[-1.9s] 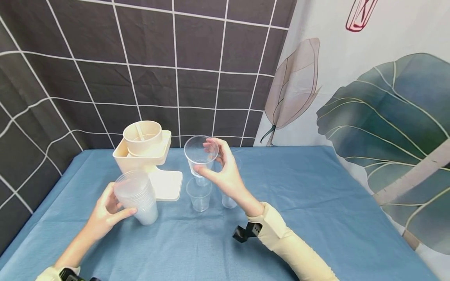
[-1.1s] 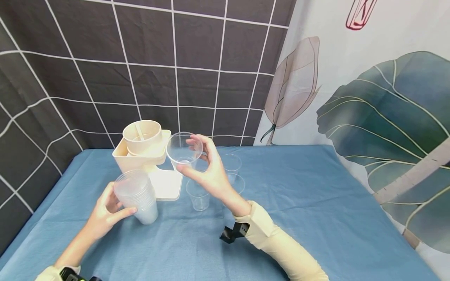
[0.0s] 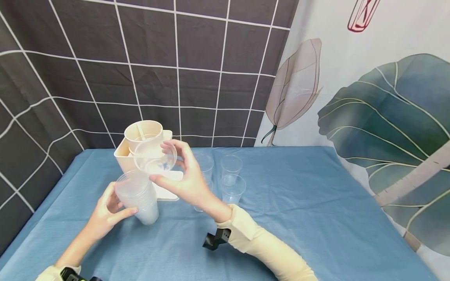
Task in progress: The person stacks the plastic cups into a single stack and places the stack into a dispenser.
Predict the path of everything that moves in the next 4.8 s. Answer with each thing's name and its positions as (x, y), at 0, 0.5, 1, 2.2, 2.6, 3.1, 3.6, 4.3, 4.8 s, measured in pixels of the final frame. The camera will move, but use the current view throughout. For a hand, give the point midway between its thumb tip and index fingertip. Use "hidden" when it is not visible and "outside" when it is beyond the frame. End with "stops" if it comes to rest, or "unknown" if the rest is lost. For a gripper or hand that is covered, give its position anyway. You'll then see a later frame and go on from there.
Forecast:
clear plastic cup: (156, 159) (147, 162) (139, 167) (131, 175) (131, 181) (131, 184) (133, 188) stops
right hand: (161, 159) (151, 162) (143, 166) (137, 171) (137, 175) (137, 179) stops

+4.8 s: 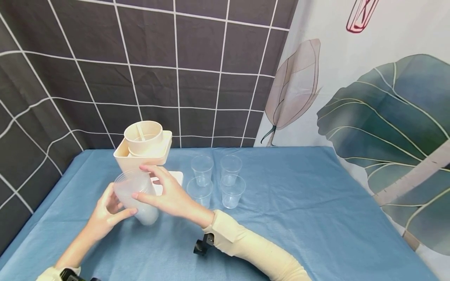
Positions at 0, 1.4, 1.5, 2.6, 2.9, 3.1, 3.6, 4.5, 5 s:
right hand: (139, 181) (174, 173) (178, 172) (215, 171) (223, 172) (226, 173) (237, 175) (241, 183) (239, 185)

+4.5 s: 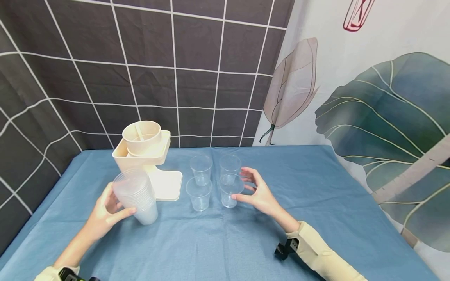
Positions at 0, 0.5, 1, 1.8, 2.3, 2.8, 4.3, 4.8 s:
clear plastic cup: (230, 190) (230, 190) (230, 190) (230, 190) (230, 189) (230, 186) (208, 172) (195, 171)
right hand: (240, 182) (238, 184) (235, 186) (233, 187) (232, 186) (232, 183) (210, 171) (196, 168)

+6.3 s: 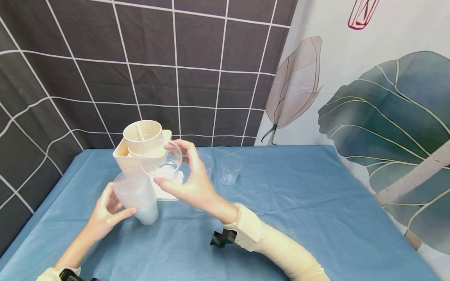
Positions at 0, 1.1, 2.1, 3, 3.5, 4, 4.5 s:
clear plastic cup: (162, 164) (134, 174) (130, 177) (130, 182) (131, 185) stops
right hand: (166, 161) (139, 172) (134, 175) (135, 176) stops

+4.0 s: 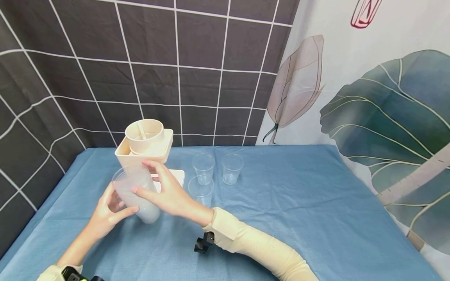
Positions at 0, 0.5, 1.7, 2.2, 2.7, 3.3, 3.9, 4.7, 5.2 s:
right hand: (140, 175) (140, 176) (147, 175) (164, 168) (186, 162) (207, 158) (225, 153) (239, 154) (240, 159)

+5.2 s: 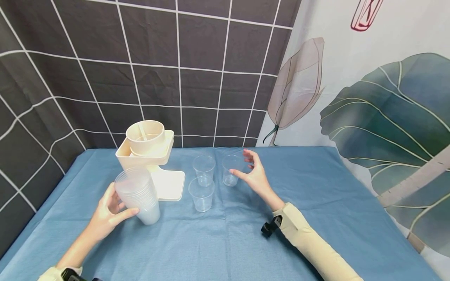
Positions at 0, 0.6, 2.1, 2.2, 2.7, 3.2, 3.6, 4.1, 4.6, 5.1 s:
clear plastic cup: (231, 170) (232, 170) (235, 167) (235, 167) (233, 164) (229, 163) (225, 161) (220, 160) (208, 162) (197, 161)
right hand: (241, 160) (238, 164) (238, 160) (237, 160) (234, 160) (229, 159) (225, 157) (220, 155) (207, 157) (197, 156)

